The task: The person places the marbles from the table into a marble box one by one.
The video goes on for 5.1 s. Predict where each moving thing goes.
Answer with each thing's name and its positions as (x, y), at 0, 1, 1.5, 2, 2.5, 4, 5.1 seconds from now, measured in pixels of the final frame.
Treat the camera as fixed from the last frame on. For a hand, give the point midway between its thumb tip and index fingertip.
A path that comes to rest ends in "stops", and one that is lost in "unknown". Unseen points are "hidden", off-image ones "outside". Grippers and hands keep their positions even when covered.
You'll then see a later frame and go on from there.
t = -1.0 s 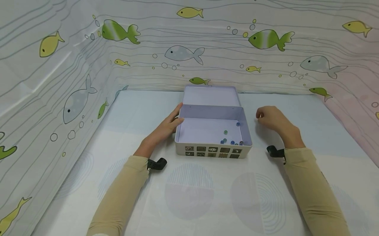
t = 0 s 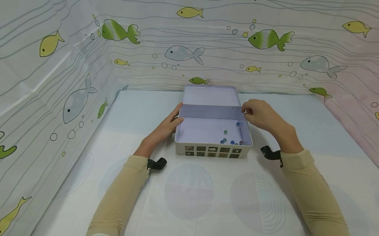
dark blue marble: (245, 111) (224, 127) (222, 131) (221, 132) (219, 140) stops
right hand: (242, 114) (219, 130) (216, 135) (216, 135) (216, 129) (246, 109) (271, 112)

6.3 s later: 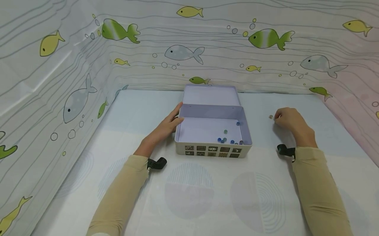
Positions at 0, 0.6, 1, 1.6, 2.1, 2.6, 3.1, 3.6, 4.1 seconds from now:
pale blue-green marble: (275, 119) (267, 113) (262, 108) (248, 109) (240, 114) (227, 124) (219, 131) (220, 133) (216, 133)
right hand: (275, 119) (267, 112) (258, 109) (245, 110) (236, 115) (223, 127) (215, 135) stops

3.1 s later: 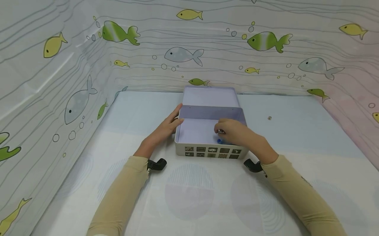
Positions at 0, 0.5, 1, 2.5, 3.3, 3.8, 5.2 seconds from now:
right hand: (215, 135) (215, 137) (215, 135) (235, 113) (257, 109) (265, 110) (268, 121)

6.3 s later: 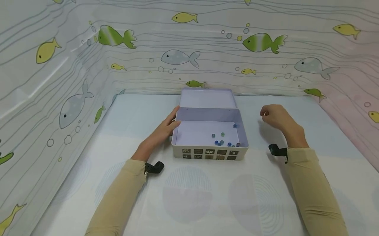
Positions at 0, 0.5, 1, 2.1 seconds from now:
amber marble: (264, 115) (260, 113) (252, 110) (221, 132)
right hand: (260, 116) (256, 114) (248, 111) (216, 135)

